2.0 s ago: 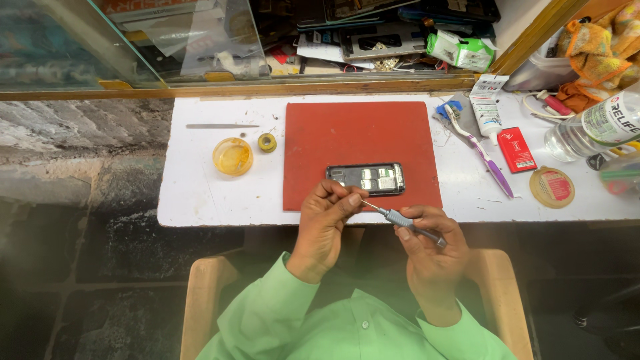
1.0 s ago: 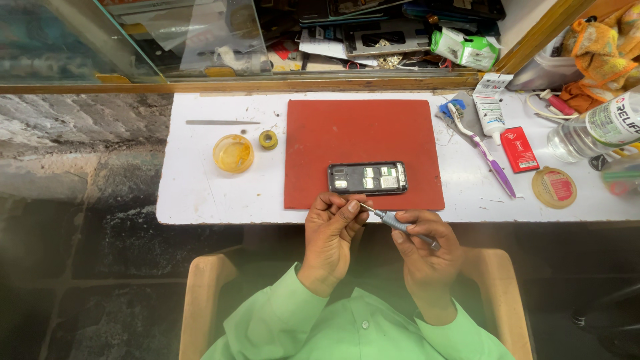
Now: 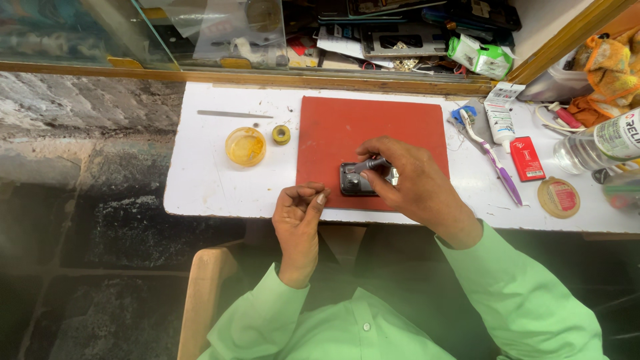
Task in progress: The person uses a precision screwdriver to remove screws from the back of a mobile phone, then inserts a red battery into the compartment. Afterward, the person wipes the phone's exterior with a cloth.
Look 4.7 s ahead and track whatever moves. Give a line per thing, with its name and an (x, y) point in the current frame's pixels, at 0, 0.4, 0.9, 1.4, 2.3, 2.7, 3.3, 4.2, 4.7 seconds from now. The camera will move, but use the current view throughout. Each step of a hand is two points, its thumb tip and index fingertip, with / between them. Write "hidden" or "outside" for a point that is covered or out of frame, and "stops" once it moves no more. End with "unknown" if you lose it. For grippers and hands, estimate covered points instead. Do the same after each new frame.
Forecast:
grey precision screwdriver: (368, 164) (364, 161) (363, 161) (353, 161) (349, 164) (349, 156) (348, 156) (455, 158) (449, 151)
black keypad mobile phone: (372, 180) (372, 180) (372, 180) (372, 180) (372, 180) (354, 183) (351, 182) (374, 176) (374, 174)
red phone battery: (527, 159) (527, 159) (527, 159) (527, 159) (527, 159) (527, 159) (527, 159) (527, 159) (518, 143)
left hand: (321, 197)/(311, 193) (324, 197)/(315, 193) (326, 197)/(317, 192) (343, 198)/(324, 179) (335, 171)/(310, 122) (351, 197)/(335, 138) (350, 197)/(336, 139) (343, 186)/(332, 134) (343, 178)/(334, 131)
right hand: (365, 176)/(364, 152) (361, 172)/(359, 151) (359, 170)/(355, 150) (347, 170)/(345, 149) (343, 173)/(332, 143) (347, 163)/(336, 144) (345, 162)/(332, 142) (455, 160)/(458, 154) (504, 136)/(518, 131)

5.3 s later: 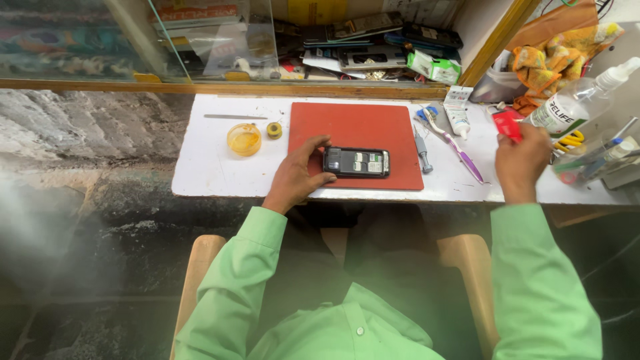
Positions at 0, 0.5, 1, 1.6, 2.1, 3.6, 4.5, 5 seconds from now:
red phone battery: (508, 125) (427, 175) (424, 183) (381, 156) (421, 155) (352, 159) (359, 156) (359, 157)
left hand: (333, 180)/(326, 137) (329, 180)/(323, 139) (330, 181)/(325, 141) (331, 181)/(324, 142) (334, 180)/(327, 141) (330, 160)/(318, 132) (334, 146)/(339, 154) (339, 149)/(341, 154)
right hand: (498, 134)/(512, 128) (414, 181)/(421, 168) (434, 184)/(446, 168) (397, 158)/(406, 137) (438, 161)/(439, 144) (357, 175)/(349, 154) (360, 170)/(359, 154) (364, 171)/(362, 156)

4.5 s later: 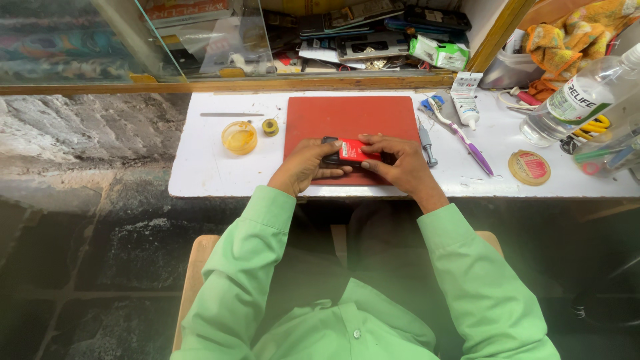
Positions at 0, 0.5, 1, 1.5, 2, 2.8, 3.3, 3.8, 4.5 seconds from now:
thin grey sheet: (444, 108) (444, 108) (444, 108) (444, 108) (444, 108) (444, 108) (451, 106) (448, 92) (498, 85)
left hand: (337, 141)/(343, 148) (343, 143)/(346, 148) (347, 150)/(344, 148) (350, 161)/(342, 137) (341, 156)/(333, 127) (344, 168)/(335, 136) stops
right hand: (365, 164)/(363, 148) (369, 166)/(367, 149) (378, 159)/(378, 141) (382, 157)/(388, 150) (373, 156)/(381, 133) (412, 135)/(414, 131) (468, 107)/(471, 101) (460, 91)/(461, 88) (509, 72)/(507, 66)

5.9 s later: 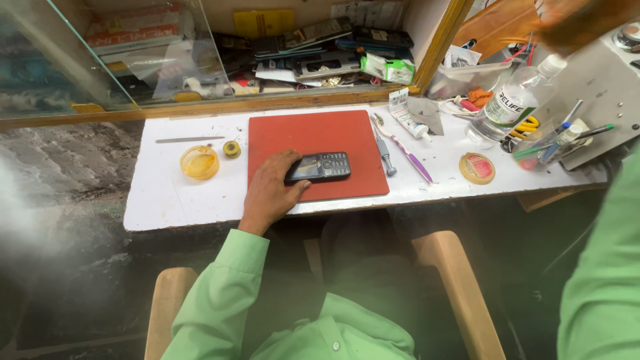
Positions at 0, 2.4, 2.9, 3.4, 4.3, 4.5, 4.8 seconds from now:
orange patterned cloth: (590, 22) hidden (581, 89) (555, 110) (491, 161) (513, 124) (498, 158)
left hand: (308, 184)/(298, 155) (326, 183)/(319, 153) (323, 185)/(319, 154) (325, 183)/(321, 146) (323, 179)/(314, 147) (324, 179)/(315, 147) (349, 193)/(341, 161)

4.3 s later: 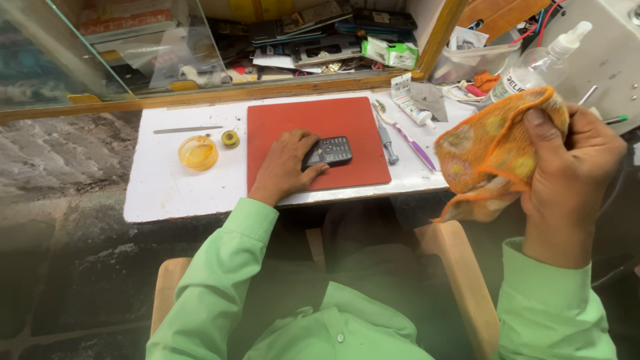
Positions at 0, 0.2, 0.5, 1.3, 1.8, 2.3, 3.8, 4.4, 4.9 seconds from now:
orange patterned cloth: (497, 148) (521, 108) (503, 145) (371, 259) (379, 254) (376, 248) (393, 215) (389, 207) (391, 217)
left hand: (324, 168)/(316, 136) (325, 168)/(316, 136) (351, 182)/(342, 150) (368, 233)/(371, 231) (373, 232)/(383, 219) (352, 210)/(361, 200) (313, 207)/(325, 188) (326, 174)/(326, 185) (385, 227)/(373, 200)
right hand: (539, 113)/(545, 107) (583, 63)/(585, 60) (545, 123)/(547, 107) (380, 270)/(372, 237) (400, 240)/(380, 216) (393, 229)/(392, 201) (452, 227)/(460, 189) (446, 193)/(442, 184) (395, 220)/(399, 197)

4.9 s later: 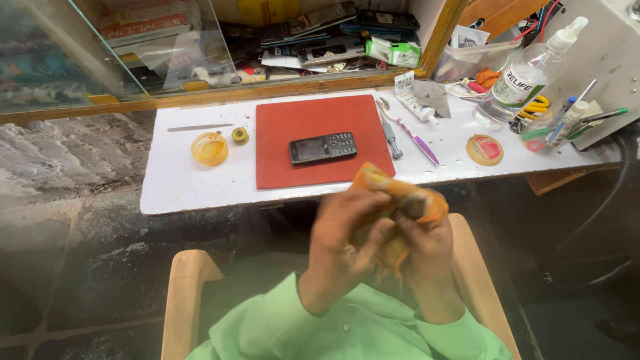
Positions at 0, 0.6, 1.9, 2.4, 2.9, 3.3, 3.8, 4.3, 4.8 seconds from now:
orange patterned cloth: (395, 210) (546, 203) (598, 48) (594, 57) (347, 152) (360, 151) (360, 140) (360, 137) (357, 135)
left hand: (389, 218)/(377, 192) (355, 235)/(340, 231) unknown
right hand: (399, 215)/(403, 192) (561, 186)/(578, 169) (570, 21)/(564, 18) (583, 33)/(585, 15) (328, 149)/(320, 134) (352, 154)/(340, 136) (361, 143)/(355, 131) stops

